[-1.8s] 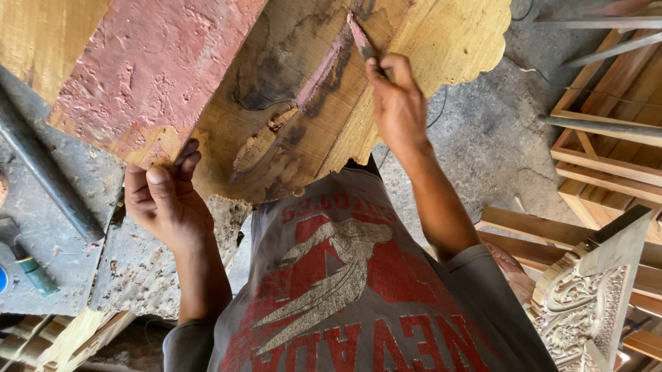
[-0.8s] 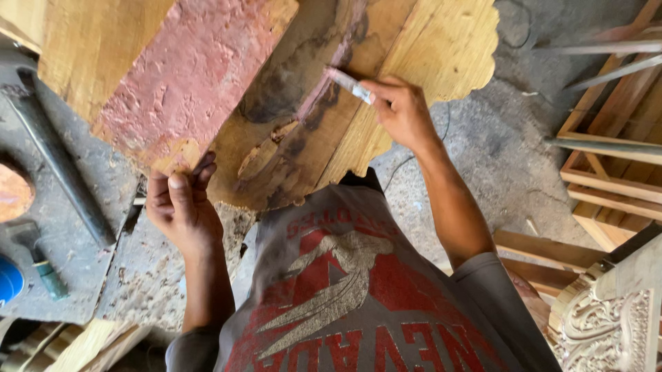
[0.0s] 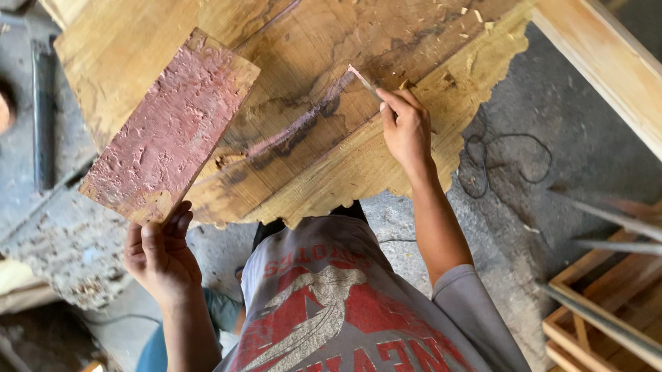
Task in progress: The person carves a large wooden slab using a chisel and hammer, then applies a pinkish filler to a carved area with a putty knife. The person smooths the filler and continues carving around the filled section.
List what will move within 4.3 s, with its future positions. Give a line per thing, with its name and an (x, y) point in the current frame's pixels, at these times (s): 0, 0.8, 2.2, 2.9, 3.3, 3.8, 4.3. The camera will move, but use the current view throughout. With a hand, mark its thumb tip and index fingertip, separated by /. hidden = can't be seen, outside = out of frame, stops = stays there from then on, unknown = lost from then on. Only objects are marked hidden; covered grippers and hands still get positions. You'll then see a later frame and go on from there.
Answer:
rectangular wooden board coated with pink filler: (172, 128) (168, 207) (141, 258) (151, 157) (139, 147) (156, 184) (184, 194)
pointed metal putty knife: (374, 91) (362, 92) (191, 266) (205, 168) (305, 151) (293, 161) (293, 141)
left hand: (143, 224)/(157, 213) (167, 299)/(169, 277) (176, 308)/(178, 292) (196, 209)/(198, 192) (195, 206)/(197, 190) (189, 219)/(187, 207) (202, 240)/(204, 226)
right hand: (385, 104)/(382, 91) (382, 100)/(372, 90) (219, 270)/(194, 270) (232, 178)/(212, 174) (308, 158)/(299, 147) (306, 165)/(297, 156) (311, 151)/(305, 139)

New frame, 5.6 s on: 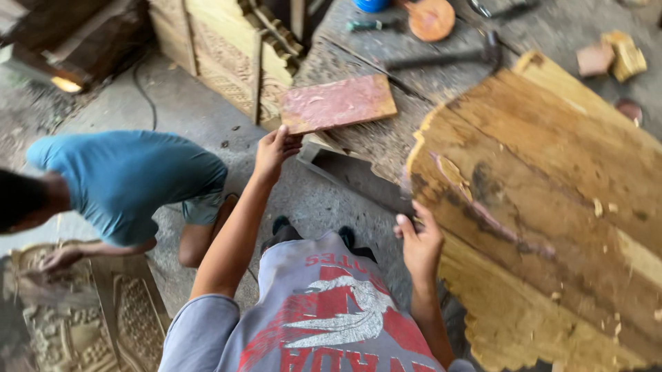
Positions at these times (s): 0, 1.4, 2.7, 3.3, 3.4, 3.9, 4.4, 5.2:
rectangular wooden board coated with pink filler: (338, 104) (327, 141) (378, 130) (385, 148) stops
pointed metal putty knife: (408, 205) (362, 152) (606, 328) (569, 267) (574, 277) (573, 267) (579, 255) (535, 255)
left hand: (283, 124)/(295, 133) (288, 171)/(296, 182) (317, 142)/(318, 145) (388, 220)/(385, 219) (404, 226)/(402, 229) (454, 218)/(440, 223) (478, 198)/(484, 189) (502, 207)/(514, 194)
right hand: (402, 217)/(412, 202) (366, 173)/(372, 155) (573, 331)/(592, 325) (553, 269)/(566, 264) (555, 273)/(566, 266) (552, 280)/(562, 269) (557, 270)/(562, 259) (511, 266)/(518, 260)

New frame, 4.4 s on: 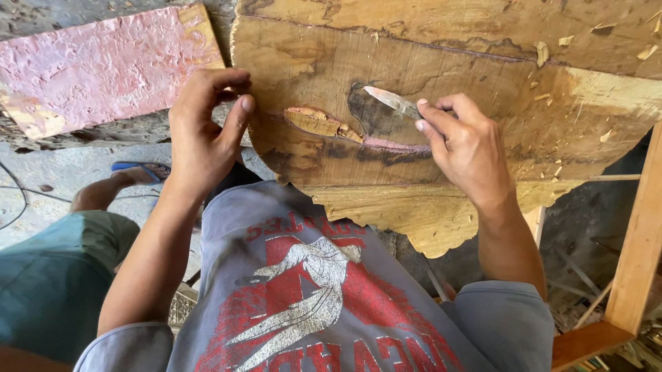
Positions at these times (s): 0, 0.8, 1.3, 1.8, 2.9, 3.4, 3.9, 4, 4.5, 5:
pointed metal putty knife: (410, 110) (381, 123) (392, 126) (371, 112) (61, 44) stops
wooden-handled chisel: hidden hidden hidden hidden hidden hidden outside (372, 55) (365, 160) (349, 167)
left hand: (247, 96)/(242, 78) (289, 87)/(287, 58) unknown
right hand: (420, 124)/(422, 104) (380, 136)/(386, 123) (402, 127)/(409, 111) (392, 96)/(392, 100) outside unknown

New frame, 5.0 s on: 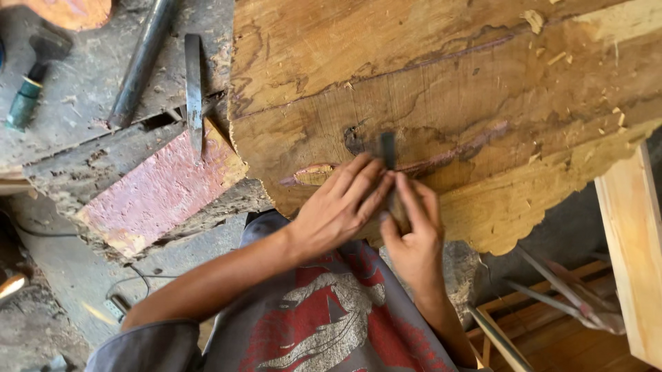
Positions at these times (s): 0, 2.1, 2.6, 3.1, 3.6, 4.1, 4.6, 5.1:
wooden-handled chisel: (393, 191) (361, 128) (351, 122) (343, 115) (343, 144) (385, 223) (408, 176) (411, 137)
left hand: (366, 208)/(390, 171) (377, 115)/(368, 114) (370, 109)/(362, 106) (360, 99)/(353, 96) (363, 132)/(355, 125) (408, 241)/(412, 226) (425, 168)/(420, 158) (433, 134)/(429, 121)

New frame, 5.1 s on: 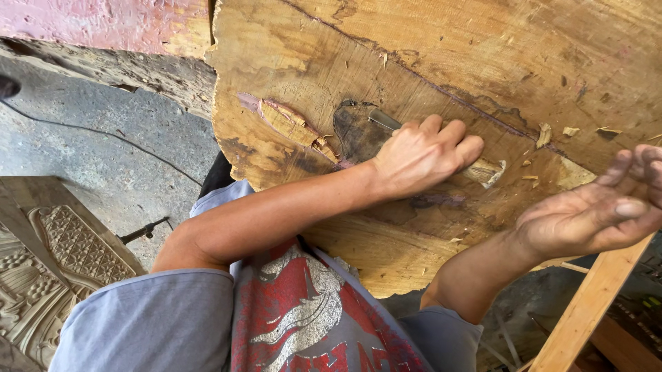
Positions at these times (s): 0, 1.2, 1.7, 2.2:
wooden-handled chisel: (438, 147) (424, 110) (425, 125) (450, 43)
left hand: (457, 154)/(463, 142) (448, 110)/(452, 98) (443, 126)/(443, 117) (441, 66)/(439, 52)

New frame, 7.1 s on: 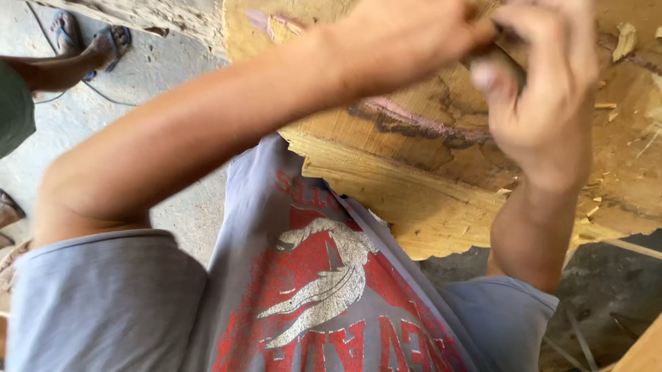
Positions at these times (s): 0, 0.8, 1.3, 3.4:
wooden-handled chisel: (486, 57) (510, 154) (508, 142) (528, 187)
right hand: (489, 43)/outside (504, 183)/(539, 135) (501, 174)/(533, 134) (503, 216)/(540, 204)

